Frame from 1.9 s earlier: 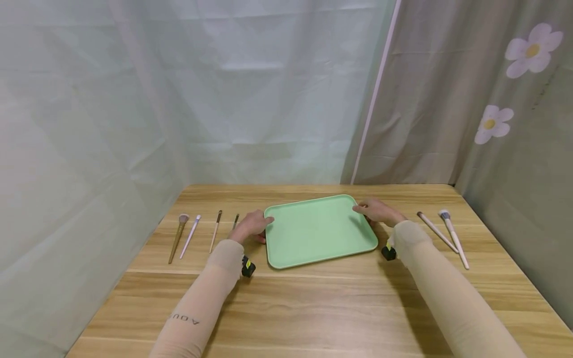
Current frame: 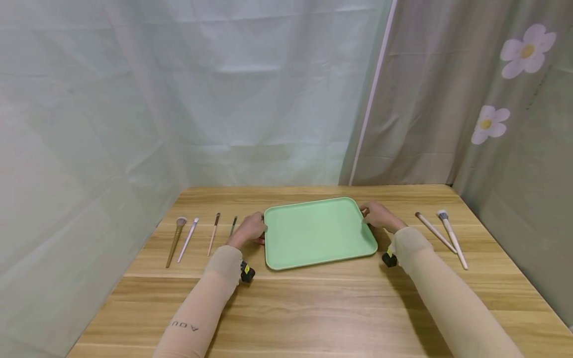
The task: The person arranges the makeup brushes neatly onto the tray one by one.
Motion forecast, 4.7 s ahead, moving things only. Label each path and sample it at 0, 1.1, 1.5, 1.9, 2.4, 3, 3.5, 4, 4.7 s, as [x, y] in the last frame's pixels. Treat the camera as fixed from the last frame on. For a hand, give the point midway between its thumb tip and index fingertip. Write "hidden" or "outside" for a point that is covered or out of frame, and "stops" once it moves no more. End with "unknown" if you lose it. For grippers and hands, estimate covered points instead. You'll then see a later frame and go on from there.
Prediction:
right hand: [352, 216] [358, 221] [359, 223] [360, 226] [360, 229] [359, 226] stops

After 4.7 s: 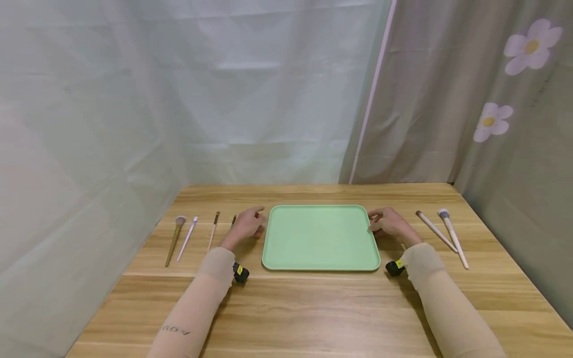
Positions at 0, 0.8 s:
left hand: [254, 212] [228, 200]

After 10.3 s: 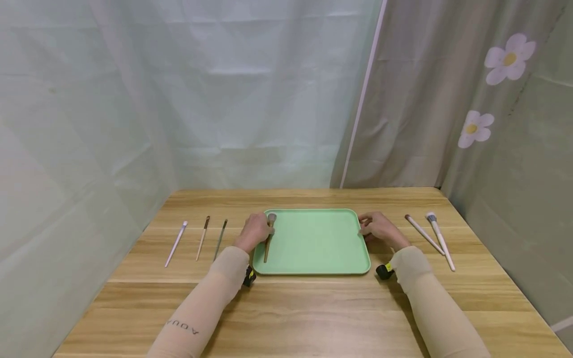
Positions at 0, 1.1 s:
left hand: [262, 233] [246, 211]

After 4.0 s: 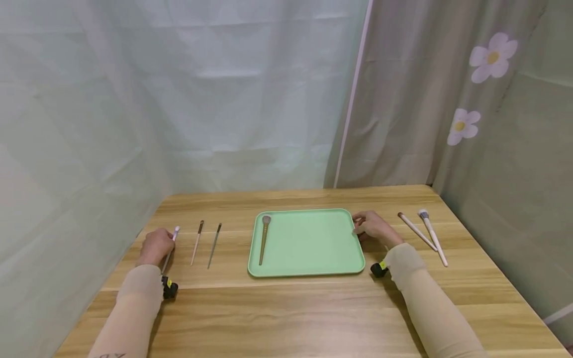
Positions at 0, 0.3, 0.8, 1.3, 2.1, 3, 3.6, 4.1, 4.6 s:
slim white makeup brush: hidden [171, 248] [177, 240] [185, 235] [202, 228] [225, 224] [241, 225] [249, 226] [257, 227]

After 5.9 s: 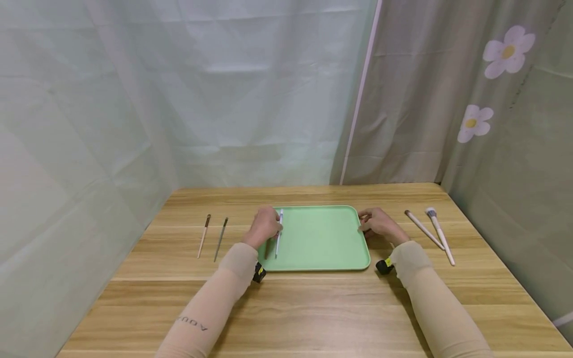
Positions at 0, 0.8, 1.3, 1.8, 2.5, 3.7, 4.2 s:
left hand: [269, 231] [269, 232] [269, 231] [266, 225] [252, 210] [204, 204] [197, 215]

